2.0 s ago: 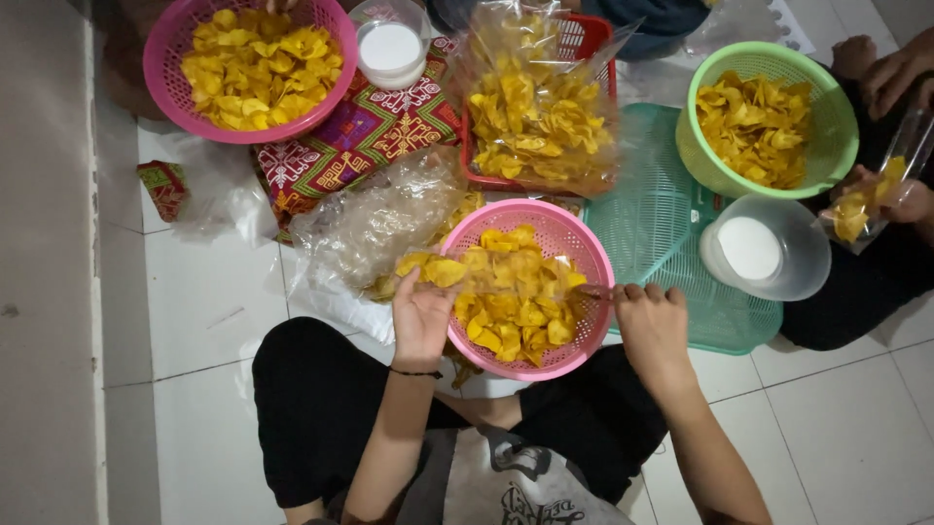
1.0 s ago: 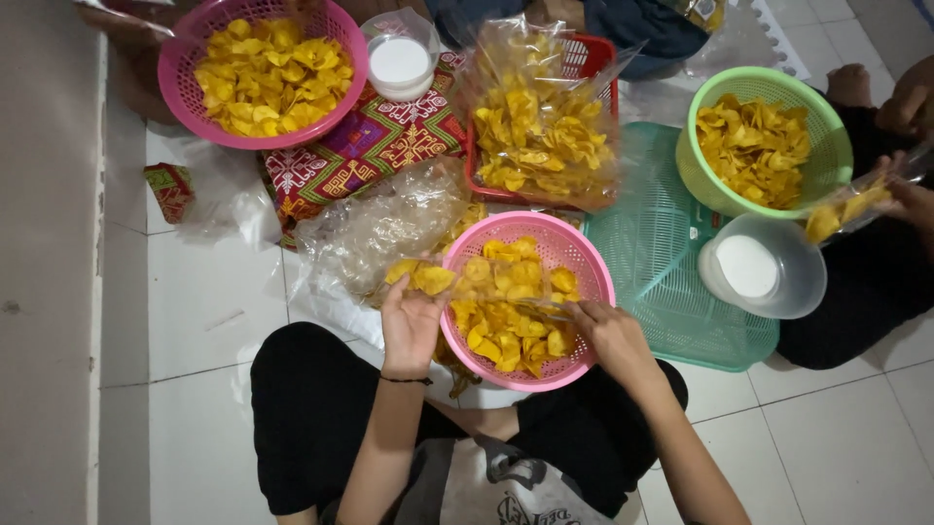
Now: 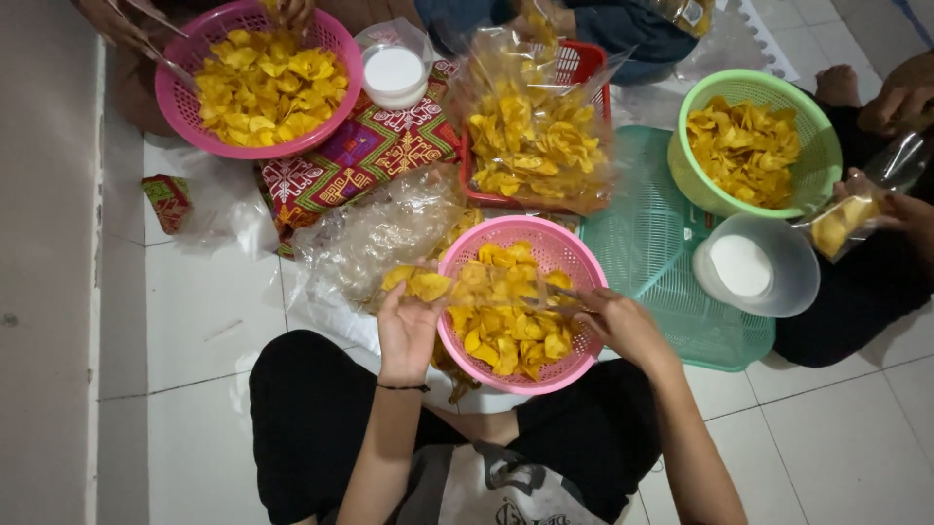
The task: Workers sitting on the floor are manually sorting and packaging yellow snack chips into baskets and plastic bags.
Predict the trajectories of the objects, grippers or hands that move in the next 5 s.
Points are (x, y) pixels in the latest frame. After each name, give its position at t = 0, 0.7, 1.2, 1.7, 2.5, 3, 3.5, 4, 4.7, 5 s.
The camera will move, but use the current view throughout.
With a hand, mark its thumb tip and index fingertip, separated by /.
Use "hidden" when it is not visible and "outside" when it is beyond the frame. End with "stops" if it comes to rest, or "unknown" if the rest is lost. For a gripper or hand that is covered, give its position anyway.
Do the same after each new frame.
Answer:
narrow clear plastic bag of chips: (450, 287) (449, 291) (459, 286) (460, 286) (471, 290) (467, 288) (473, 285) (468, 288) (461, 286) (458, 285)
metal tongs: (558, 300) (565, 303) (638, 314) (605, 314) (575, 320) (572, 323) (552, 310) (545, 317) (602, 315) (584, 316)
left hand: (402, 277)/(407, 268) (405, 278)/(409, 269) (412, 285)/(389, 265) (412, 286)/(388, 263) (428, 287)/(401, 258) (425, 285)/(402, 252) (431, 279)/(441, 266) (440, 283)/(425, 252) (417, 282)/(429, 265) (404, 281)/(416, 266)
right hand: (580, 318)/(575, 298) (588, 326)/(576, 302) (666, 345)/(671, 308) (657, 341)/(645, 304) (619, 342)/(612, 311) (621, 346)/(608, 312) (597, 323)/(586, 306) (582, 338)/(574, 314) (638, 349)/(642, 309) (604, 338)/(597, 313)

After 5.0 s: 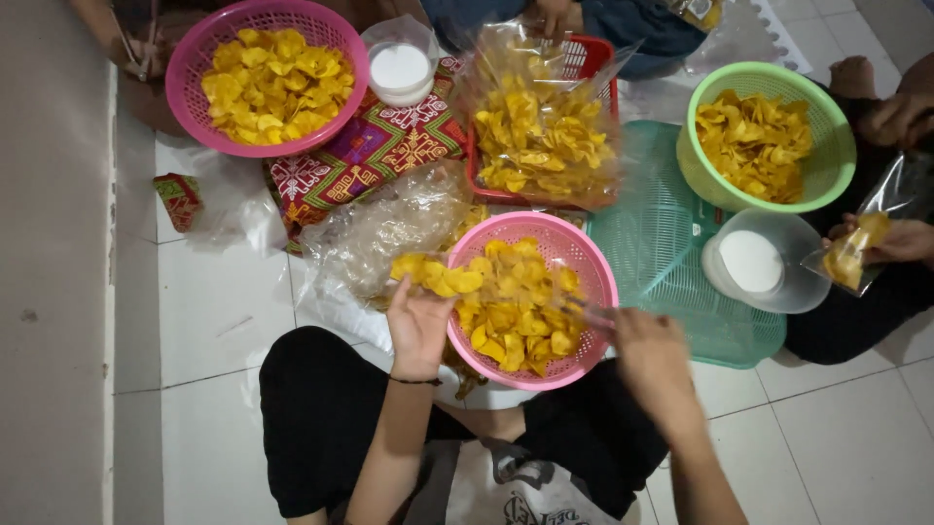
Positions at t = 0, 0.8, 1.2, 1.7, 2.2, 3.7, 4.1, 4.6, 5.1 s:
narrow clear plastic bag of chips: (463, 281) (473, 280) (486, 281) (486, 282) (498, 278) (494, 283) (497, 284) (495, 279) (501, 273)
metal tongs: (590, 312) (575, 302) (652, 324) (620, 317) (571, 298) (559, 264) (562, 267) (648, 285) (671, 322)
left hand: (409, 277)/(421, 262) (412, 274)/(421, 281) (434, 282)/(405, 258) (439, 284)/(414, 254) (460, 279)/(453, 254) (435, 272)/(436, 278) (433, 273)/(435, 280) (435, 282)/(424, 258) (443, 273)/(430, 238)
right hand: (609, 335)/(603, 310) (593, 322)/(587, 301) (686, 360)/(690, 318) (669, 344)/(661, 308) (609, 311)/(601, 296) (578, 269)/(573, 260) (583, 262)/(575, 257) (675, 309)/(681, 290) (700, 349)/(714, 320)

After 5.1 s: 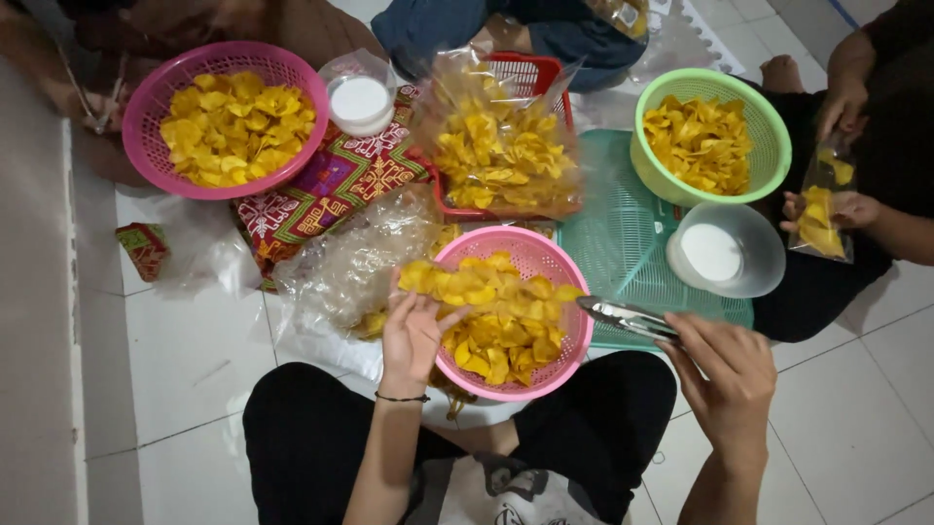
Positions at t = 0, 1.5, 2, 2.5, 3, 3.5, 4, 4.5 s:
narrow clear plastic bag of chips: (470, 289) (476, 297) (463, 291) (449, 288) stops
metal tongs: (630, 319) (544, 311) (563, 307) (573, 309) (555, 297) (546, 321) (559, 318) (551, 328)
left hand: (413, 295)/(397, 262) (432, 302)/(424, 273) (413, 297)/(403, 274) (387, 294)/(387, 297) (388, 296)/(384, 288) (389, 297)/(389, 294) (387, 295)/(392, 290) (397, 304)/(384, 275)
right hand: (660, 342)/(669, 313) (582, 317)/(577, 306) (605, 328)/(606, 301) (584, 327)/(589, 305) (576, 309)/(571, 299) (577, 334)/(572, 321) (591, 337)/(580, 319) (572, 346)/(571, 334)

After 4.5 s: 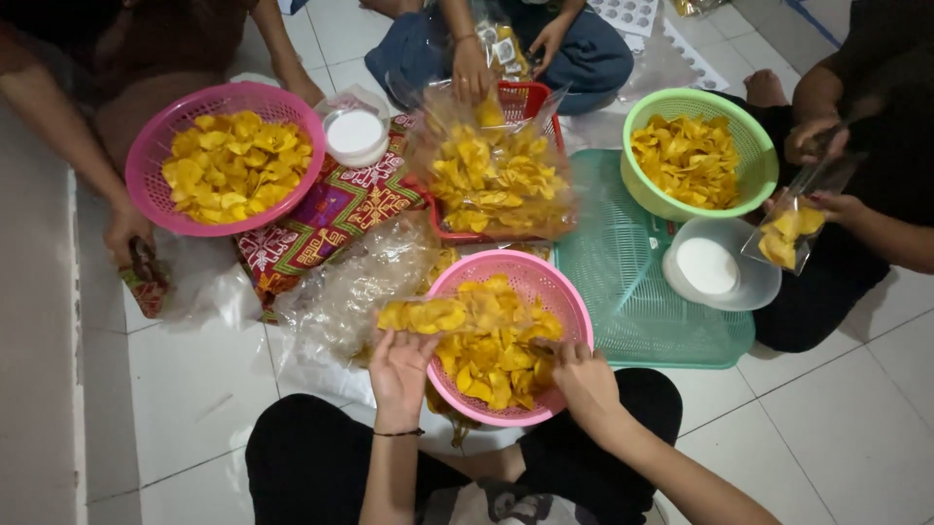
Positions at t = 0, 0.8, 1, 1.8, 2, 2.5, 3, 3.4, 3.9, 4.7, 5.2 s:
metal tongs: (546, 349) (546, 344) (550, 344) (539, 334) (549, 329) (542, 332) (541, 332) (545, 334) (542, 341) (548, 341) (545, 327)
left hand: (392, 331)/(379, 302) (384, 325)/(384, 329) (388, 323)/(386, 335) (382, 331)/(380, 343) (381, 332)/(381, 333) stops
right hand: (567, 366)/(566, 354) (582, 354)/(581, 357) (576, 362)/(575, 360) (562, 353)/(555, 334) (574, 347)/(567, 324) (568, 341)/(560, 325) (573, 340)/(559, 323) (580, 345)/(565, 333) (579, 355)/(560, 338) (581, 353)/(565, 338) (567, 341)/(557, 322)

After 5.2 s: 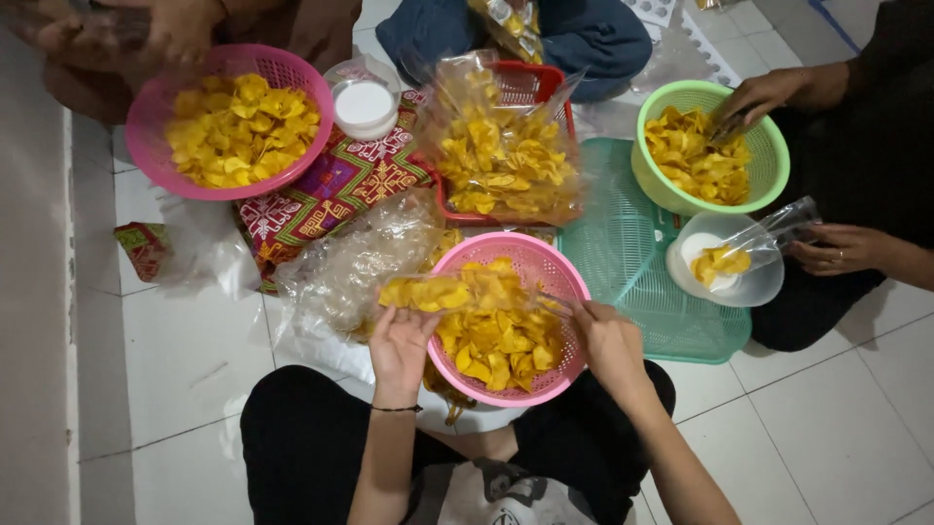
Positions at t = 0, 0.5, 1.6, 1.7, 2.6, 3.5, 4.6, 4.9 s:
metal tongs: (555, 306) (535, 311) (535, 338) (535, 337) (530, 300) (543, 312) (542, 285) (537, 303)
right hand: (576, 321)/(567, 302) (562, 324)/(548, 307) (559, 348)/(550, 339) (559, 349)/(549, 339) (550, 304)/(540, 287) (561, 328)/(556, 306) (565, 290)/(559, 287) (566, 302)/(554, 295)

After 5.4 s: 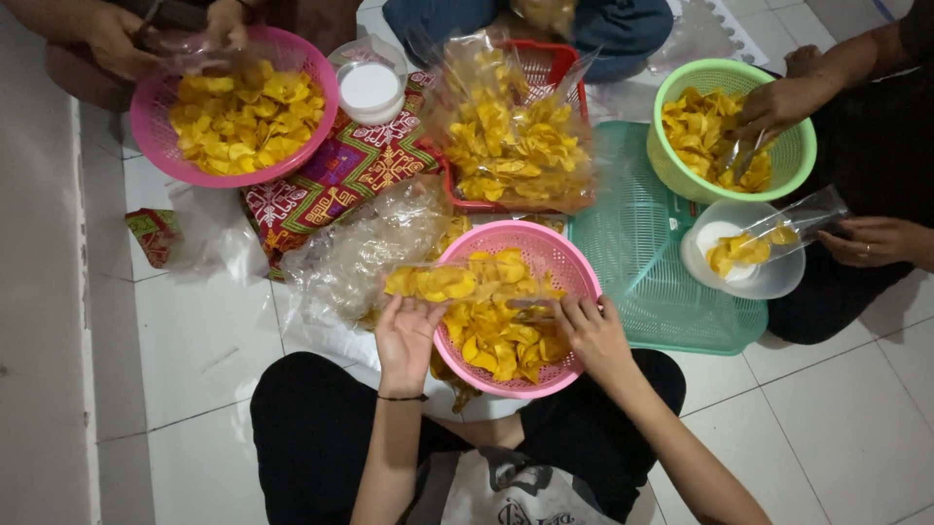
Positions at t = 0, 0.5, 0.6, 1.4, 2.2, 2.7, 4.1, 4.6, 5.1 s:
right hand: (565, 319)/(551, 302) (564, 320)/(549, 304) (572, 322)/(555, 302) (569, 334)/(554, 311) (558, 347)/(555, 317) (551, 325)/(550, 318) (557, 307)/(562, 318) (570, 310)/(572, 290) (570, 300)/(559, 292)

